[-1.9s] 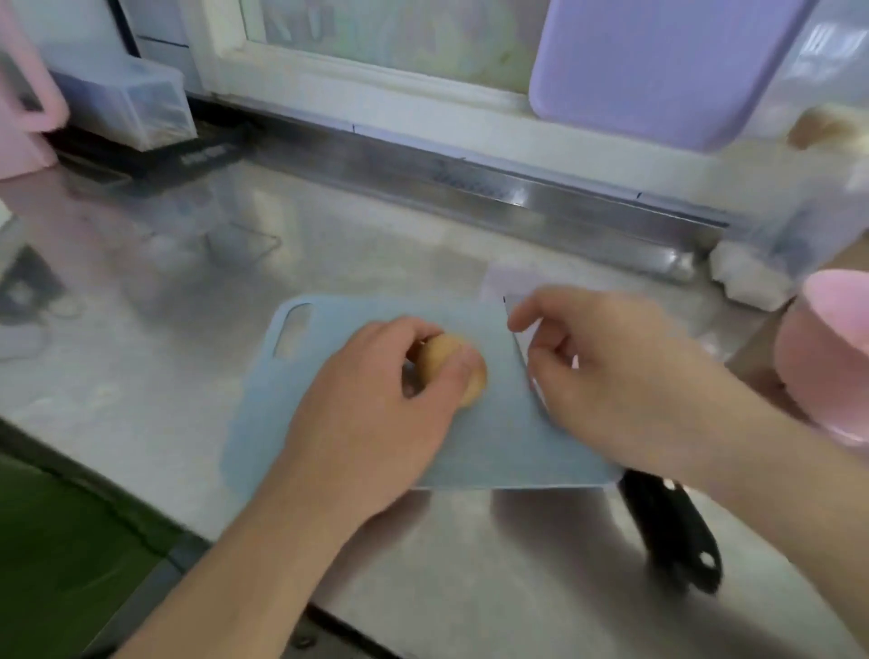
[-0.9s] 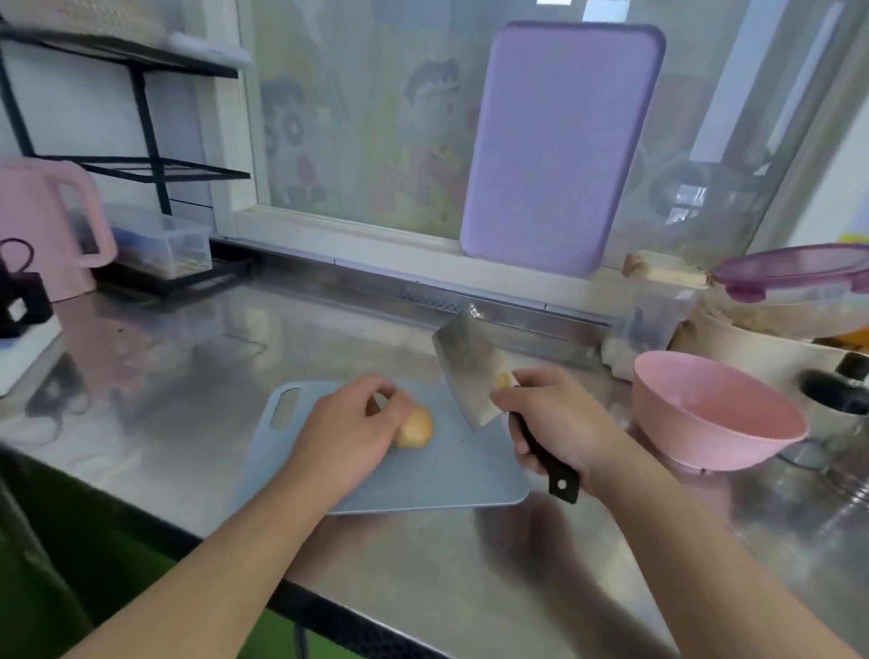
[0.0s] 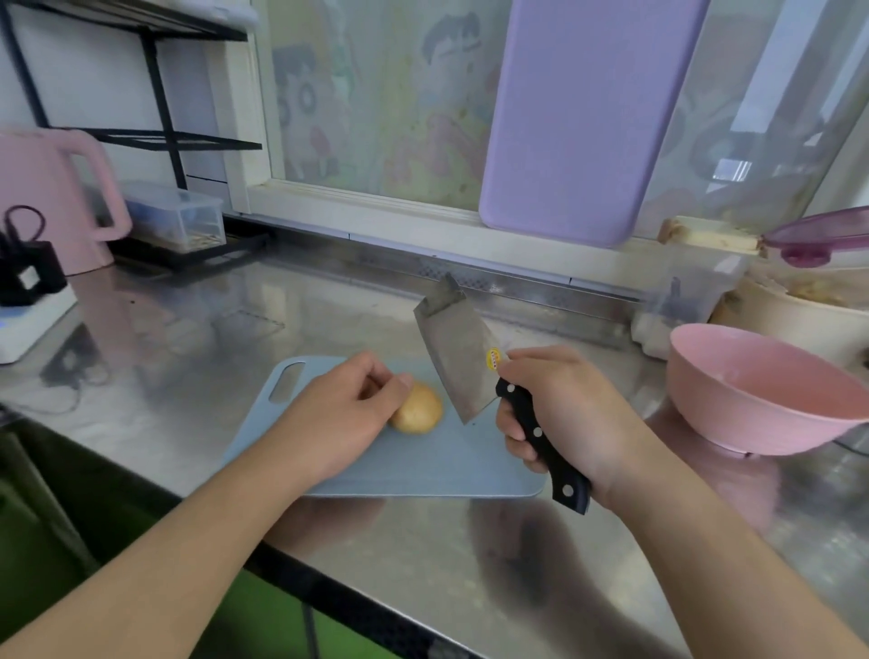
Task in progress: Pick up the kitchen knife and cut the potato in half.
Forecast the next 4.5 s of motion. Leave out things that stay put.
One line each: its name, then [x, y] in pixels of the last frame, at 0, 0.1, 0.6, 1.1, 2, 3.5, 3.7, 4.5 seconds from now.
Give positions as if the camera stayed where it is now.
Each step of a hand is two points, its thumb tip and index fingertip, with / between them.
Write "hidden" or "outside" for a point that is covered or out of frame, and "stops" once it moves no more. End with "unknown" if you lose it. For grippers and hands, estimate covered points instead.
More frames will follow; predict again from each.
cleaver with black handle: [489, 376] [490, 375] [489, 363] [469, 357] [466, 374] [448, 368] [449, 372] [426, 370]
left hand: [408, 371]/[392, 399] [412, 364]/[396, 397] [414, 371]/[405, 390] [412, 380]/[415, 384] [413, 379]/[402, 389] [409, 378]/[396, 391] stops
right hand: [501, 376]/[519, 394] [504, 375]/[518, 391] [508, 367]/[523, 388] [500, 368]/[501, 389] [483, 363]/[498, 418] [459, 341]/[465, 358] [467, 350]/[473, 366] [415, 399]/[428, 412]

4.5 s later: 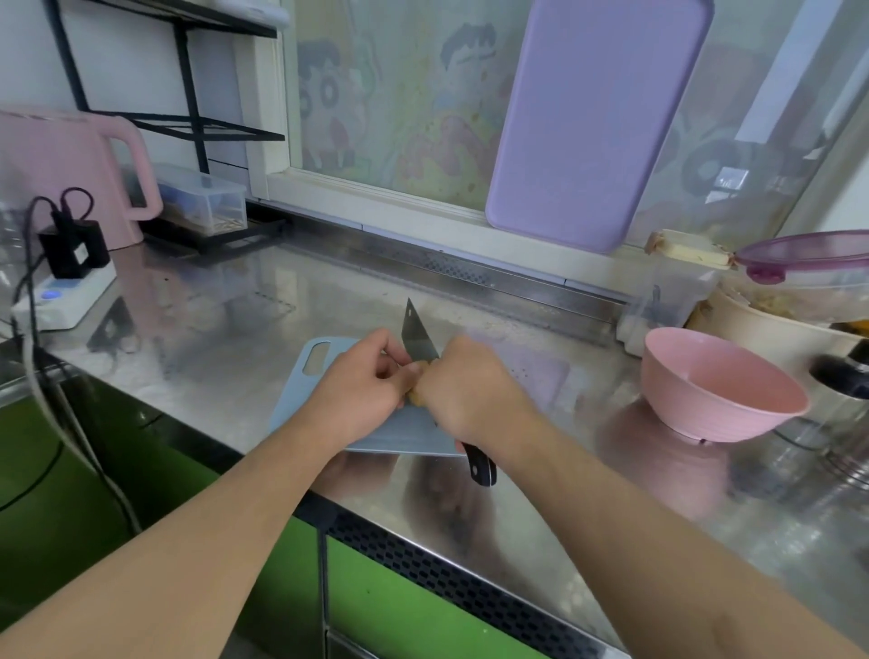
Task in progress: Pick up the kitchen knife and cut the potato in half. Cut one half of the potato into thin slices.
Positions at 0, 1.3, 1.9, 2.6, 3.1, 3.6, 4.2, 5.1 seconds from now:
cleaver with black handle: [429, 356] [500, 365] [505, 366] [499, 370] [496, 368] [498, 361] [502, 362] [507, 372]
yellow-brown potato: [415, 390] [410, 361] [396, 363] [379, 365] hidden hidden hidden hidden
left hand: [420, 362]/[408, 370] [433, 379]/[412, 369] [458, 387]/[452, 339] [466, 347]/[465, 323] [461, 366]/[459, 363] [456, 380]/[449, 363] stops
right hand: [425, 378]/[436, 388] [515, 357]/[510, 397] [518, 364]/[510, 392] [509, 361]/[502, 394] [506, 362]/[500, 396] [507, 353]/[505, 380] [509, 352]/[504, 376] [528, 369]/[528, 393]

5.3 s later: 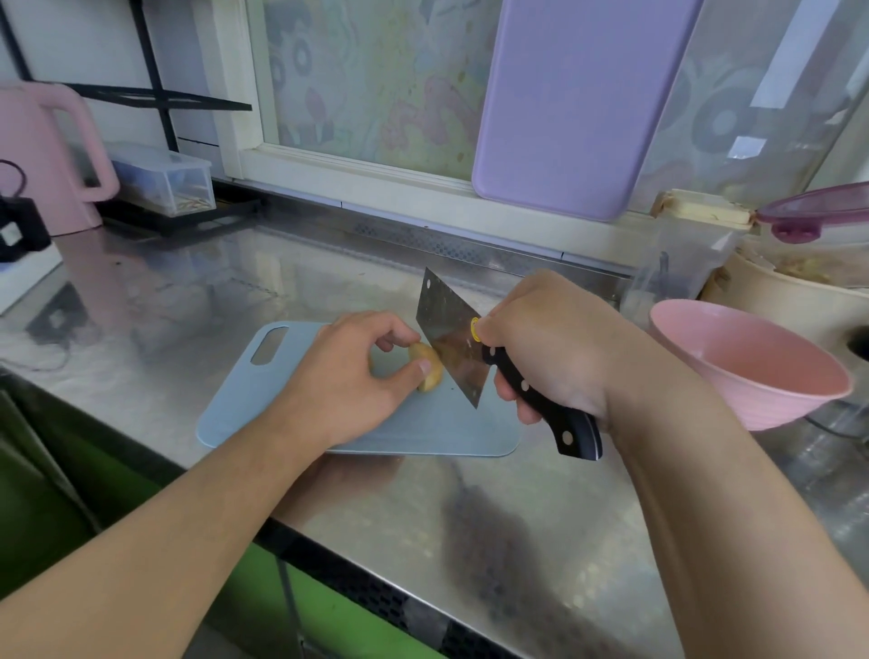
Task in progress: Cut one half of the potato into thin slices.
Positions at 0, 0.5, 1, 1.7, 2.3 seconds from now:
cleaver with black handle: [471, 348] [456, 344] [446, 344] [460, 333] [465, 349]
right hand: [502, 339]/[499, 367] [477, 329]/[468, 353] [464, 338]/[459, 363] [478, 330]/[490, 363] [506, 348]/[503, 373]

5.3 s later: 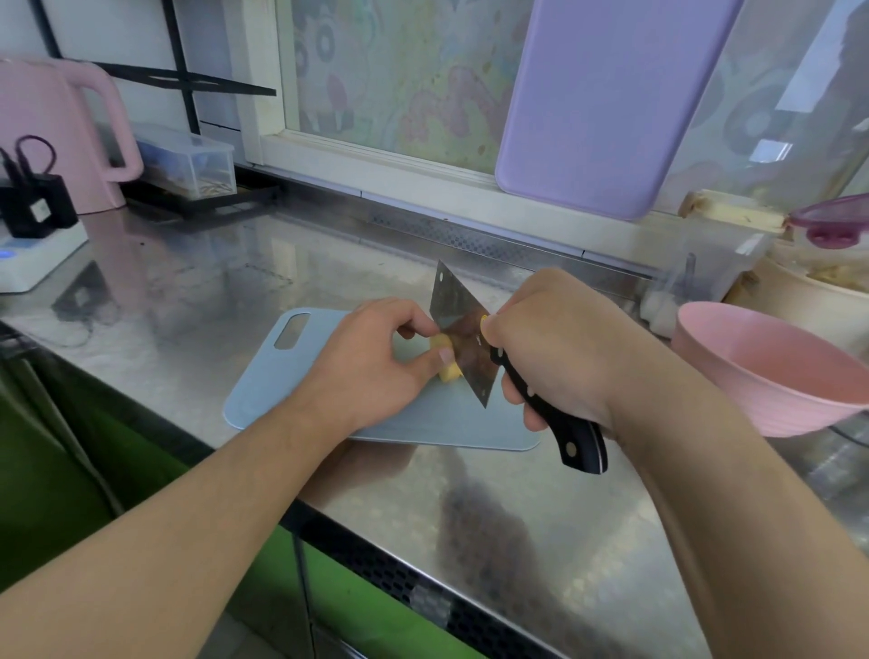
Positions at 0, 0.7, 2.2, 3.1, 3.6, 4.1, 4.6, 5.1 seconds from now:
cleaver with black handle: [481, 348] [461, 349] [504, 348] [510, 349] [508, 349] [507, 347] [499, 350] [498, 351]
left hand: [447, 348]/[437, 338] [446, 351]/[438, 337] [479, 382]/[484, 332] [439, 336]/[443, 316] [432, 364]/[445, 322] [437, 363]/[453, 332] [450, 360]/[456, 342] [455, 353]/[456, 343]
right hand: [498, 344]/[503, 366] [477, 343]/[477, 372] [527, 347]/[523, 362] [531, 349]/[530, 359] [532, 347]/[528, 359] [529, 347]/[522, 365] stops

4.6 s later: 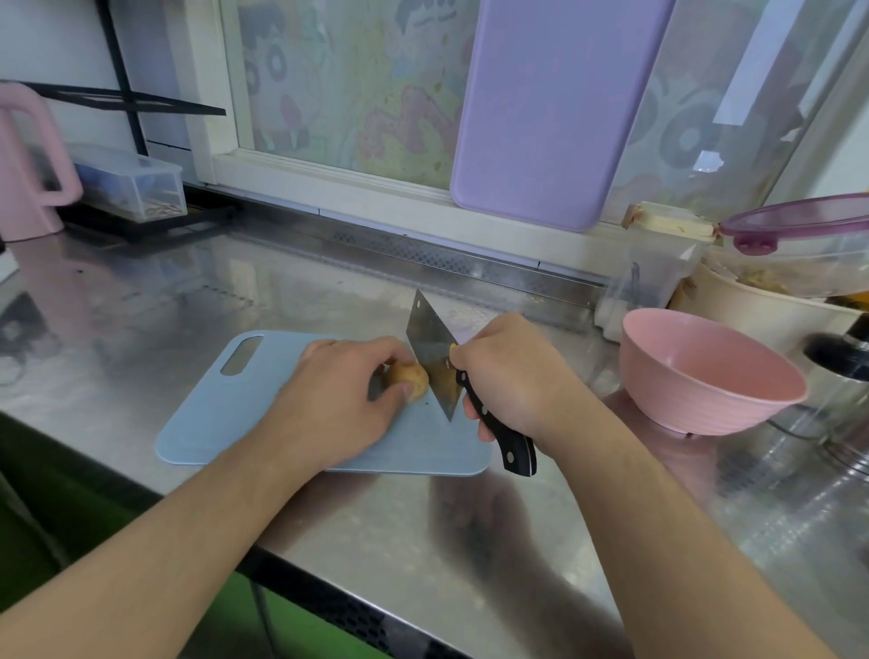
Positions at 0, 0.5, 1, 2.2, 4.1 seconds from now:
cleaver with black handle: [451, 367] [451, 368] [450, 367] [448, 371] [421, 374]
right hand: [473, 368]/[473, 384] [474, 365]/[476, 384] [474, 365]/[476, 387] [473, 376]/[468, 400] [441, 360]/[443, 388]

